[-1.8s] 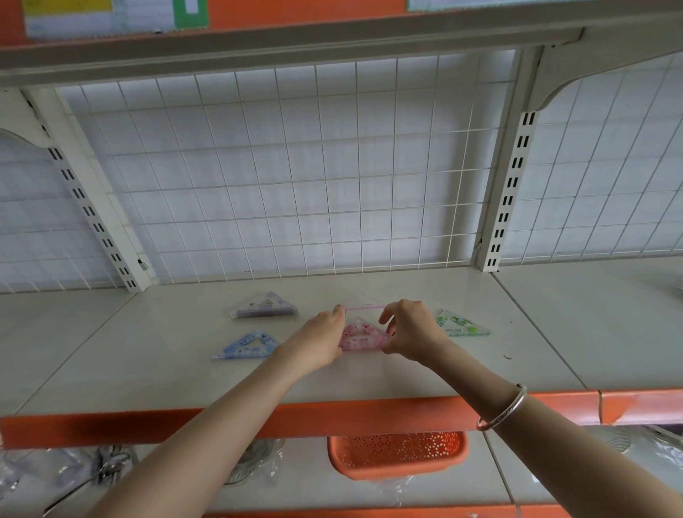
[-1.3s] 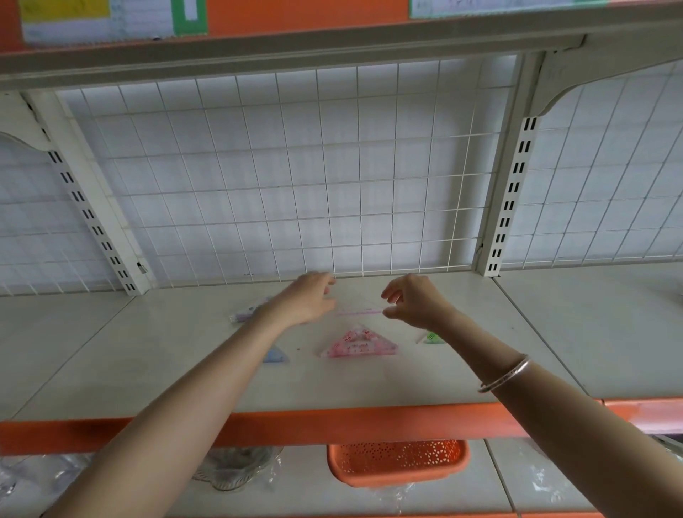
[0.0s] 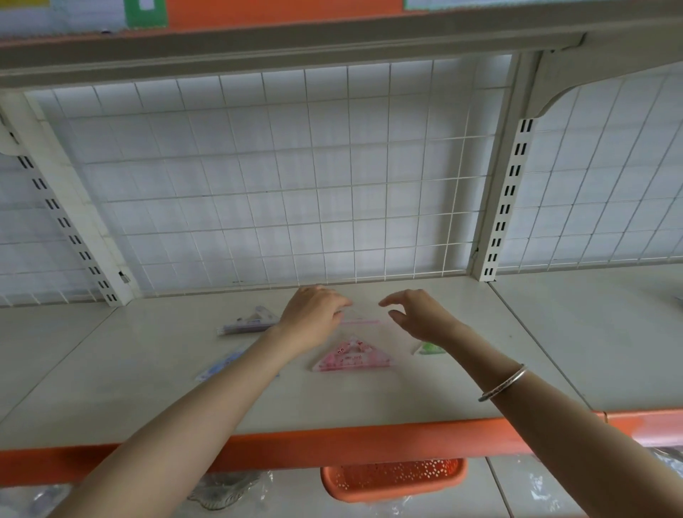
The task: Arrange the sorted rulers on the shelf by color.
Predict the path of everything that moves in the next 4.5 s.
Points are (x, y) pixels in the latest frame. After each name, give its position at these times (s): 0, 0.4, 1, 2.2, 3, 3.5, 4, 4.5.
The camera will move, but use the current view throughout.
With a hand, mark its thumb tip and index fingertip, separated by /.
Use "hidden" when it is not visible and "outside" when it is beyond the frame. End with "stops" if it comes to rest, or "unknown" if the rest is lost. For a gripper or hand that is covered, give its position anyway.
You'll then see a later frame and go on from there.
stack of pink triangle rulers: (353, 357) (353, 357) (353, 357) (353, 357) (353, 357) (353, 357) (353, 357) (367, 359)
stack of green triangle rulers: (429, 348) (429, 348) (482, 346) (472, 355) (462, 354) (455, 353) stops
left hand: (341, 305)/(353, 294) (434, 351)/(423, 314) (426, 348)/(427, 318) (428, 356)/(421, 325) (433, 367)/(428, 333) (428, 365)/(425, 333) (401, 354)/(400, 320) (350, 379)/(361, 331)
right hand: (392, 308)/(379, 301) (441, 343)/(436, 314) (479, 355)/(464, 319) (480, 359)/(467, 335) (478, 361)/(463, 331) (479, 361)/(466, 336) (448, 352)/(437, 329) (386, 361)/(390, 356)

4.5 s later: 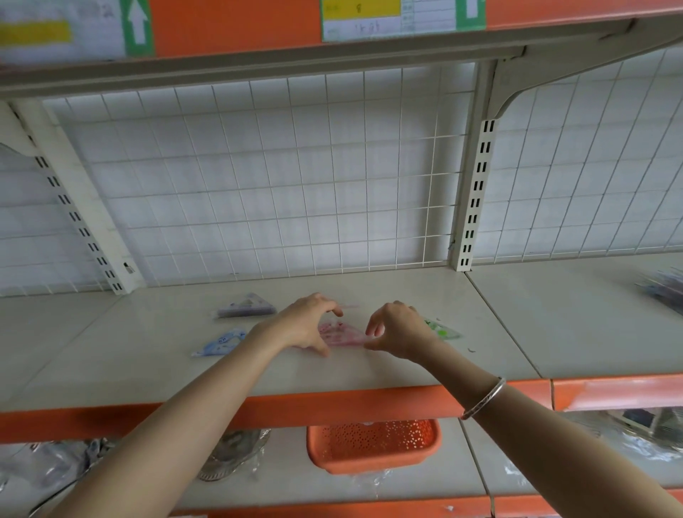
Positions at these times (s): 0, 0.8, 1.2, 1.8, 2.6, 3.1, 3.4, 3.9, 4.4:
left hand: (329, 355)/(342, 313) (310, 346)/(332, 302) (327, 316)/(322, 293) (280, 281)/(278, 275) (535, 303)/(516, 291) outside/(655, 300) outside/(665, 280) outside/(676, 266) outside/(650, 264)
right hand: (362, 339)/(367, 335) (362, 337)/(366, 335) (353, 305)/(365, 308) (355, 285)/(363, 285) (588, 303)/(583, 293) outside outside outside outside

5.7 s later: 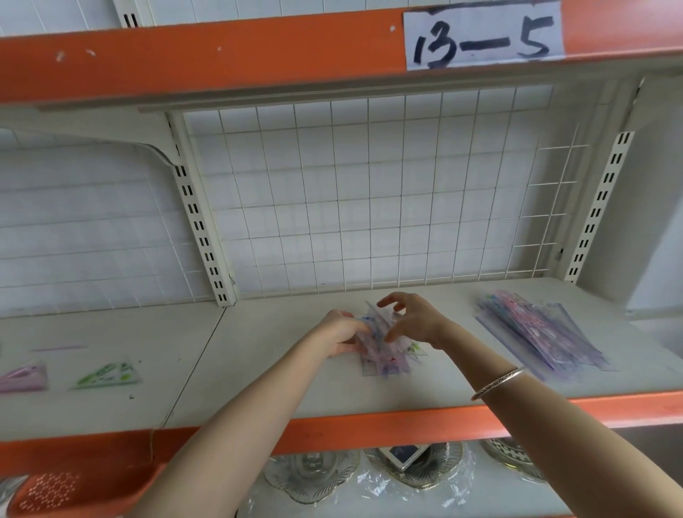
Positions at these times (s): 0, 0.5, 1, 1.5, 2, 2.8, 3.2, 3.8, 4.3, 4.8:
clear purple-print triangle ruler: hidden (317, 291) (256, 305) (237, 317) (237, 326) (242, 323) (238, 321) (243, 323) (248, 324) (253, 325)
clear green-print triangle ruler: hidden hidden (253, 345) (194, 357) (187, 344) (169, 338) (172, 337) (188, 337) (205, 344) (220, 355)
clear pink-print triangle ruler: hidden hidden (249, 339) (209, 349) (207, 336) (187, 332) (189, 335) (200, 343) (211, 336) (207, 332)
left hand: (370, 334)/(357, 318) (333, 310)/(342, 302) (267, 324)/(268, 314) (236, 343)/(230, 334) (223, 330)/(212, 329) (188, 325)/(193, 321) (194, 321)/(198, 317) (207, 326)/(209, 323) (230, 344)/(223, 335) (216, 317)/(212, 318)
right hand: (384, 342)/(377, 308) (312, 324)/(318, 286) (267, 312)/(272, 294) (249, 325)/(248, 306) (250, 339)/(248, 323) (275, 310)/(262, 311) (264, 320)/(249, 317) (270, 328)/(260, 323) (254, 326)/(245, 298) (268, 351)/(268, 343)

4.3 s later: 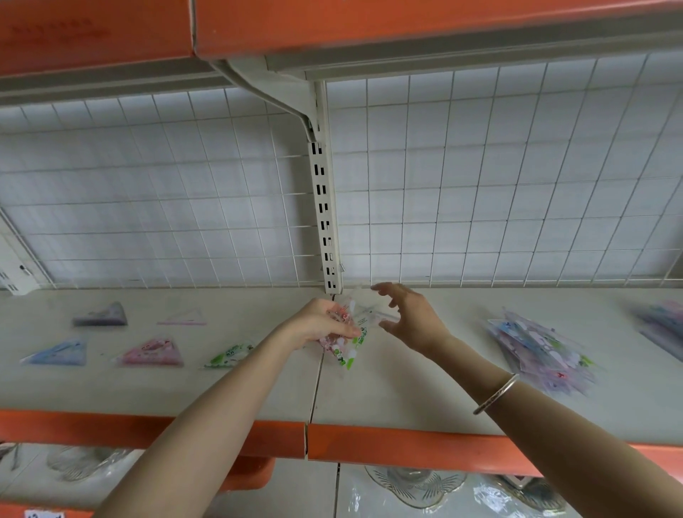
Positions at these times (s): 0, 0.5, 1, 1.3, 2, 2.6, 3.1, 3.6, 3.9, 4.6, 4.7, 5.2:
clear green-print triangle ruler: (353, 337) (369, 352) (373, 367) (377, 367) (413, 368) stops
clear pink-print triangle ruler: (337, 326) (330, 321) (343, 317) (356, 307) (384, 303) (470, 311) (520, 322) (557, 327) (498, 327) stops
clear pink-print triangle ruler: hidden hidden hidden hidden hidden hidden hidden hidden (675, 331) (558, 286) (535, 294) (488, 323)
left hand: (361, 337)/(351, 326) (341, 307)/(336, 307) (357, 311)/(356, 295) (366, 313)/(365, 290) (394, 315)/(381, 299) (454, 323)/(448, 303) (494, 331)/(485, 316) (529, 330)/(520, 308) (543, 331)/(533, 305) (485, 311)/(462, 282) (472, 318)/(449, 283) (447, 338)/(435, 291)
right hand: (382, 320)/(372, 289) (399, 348)/(396, 339) (414, 357)/(407, 353) (420, 364)/(415, 357) (437, 334)/(434, 325) (504, 341)/(483, 310) (544, 343)/(521, 311) (576, 331)/(581, 320) (582, 324)/(583, 302) (491, 275)/(493, 252) (485, 284)/(488, 259) (468, 327)/(462, 304)

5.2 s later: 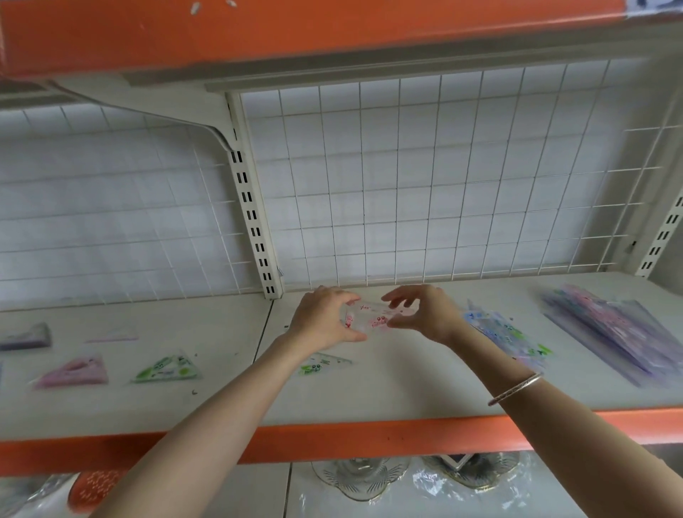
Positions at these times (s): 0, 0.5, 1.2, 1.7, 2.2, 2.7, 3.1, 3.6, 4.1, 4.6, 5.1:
clear pink-print triangle ruler: (369, 316) (393, 312) (389, 319) (381, 323) stops
clear blue-print triangle ruler: hidden hidden hidden hidden (483, 318) (497, 295) (448, 279) (387, 286) (344, 303) (326, 304) (318, 312)
clear green-print triangle ruler: hidden hidden hidden hidden hidden (519, 317) (478, 318) (427, 314) (388, 314) (400, 308) (411, 303)
left hand: (369, 333)/(360, 290) (374, 330)/(357, 289) (378, 326)/(366, 301) (412, 327)/(402, 299) (466, 333)/(458, 307) (470, 314)/(459, 297) (439, 290)/(437, 289) (357, 297)/(357, 275) (335, 296)/(332, 298) (315, 293)/(313, 298) (273, 291)/(280, 289)
right hand: (388, 321)/(383, 300) (408, 314)/(404, 297) (410, 317)/(403, 312) (457, 300)/(453, 294) (485, 329)/(495, 308) (499, 316)/(508, 279) (449, 303)/(446, 292) (406, 296)/(411, 285) (371, 296)/(368, 290) (352, 316)/(354, 299) (350, 315)/(351, 302)

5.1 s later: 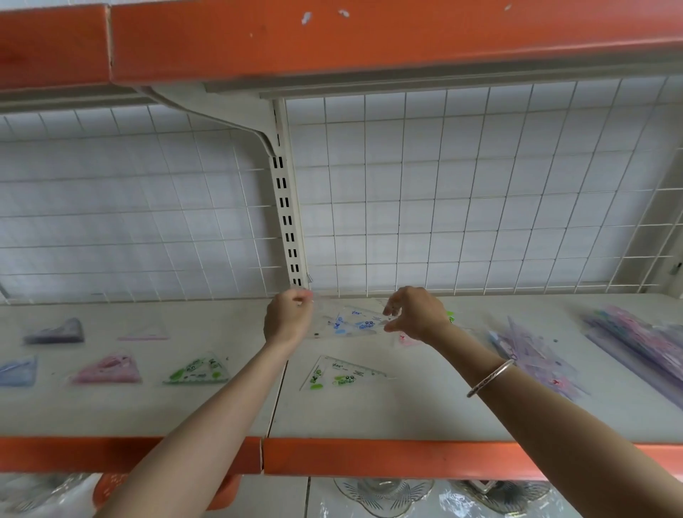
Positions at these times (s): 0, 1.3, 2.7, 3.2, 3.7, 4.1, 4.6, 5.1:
clear purple-print triangle ruler: hidden (331, 305) (315, 296) (331, 307) (399, 328) (437, 357) (445, 376) (456, 381)
clear blue-print triangle ruler: (353, 321) (334, 330) stops
clear green-print triangle ruler: (449, 317) (358, 322) (330, 370) (348, 376) stops
left hand: (307, 298)/(314, 296) (336, 298)/(341, 309) (284, 304)/(306, 290) (303, 315)/(327, 300) (381, 330)/(388, 305) (422, 344)/(431, 340) (434, 363)/(441, 354) (476, 339)/(483, 328)
right hand: (384, 326)/(385, 313) (366, 281)/(355, 283) (357, 371)/(354, 352) (364, 353)/(363, 332) (411, 342)/(407, 320) (461, 378)/(453, 354) (472, 383)/(463, 363) (501, 351)/(533, 327)

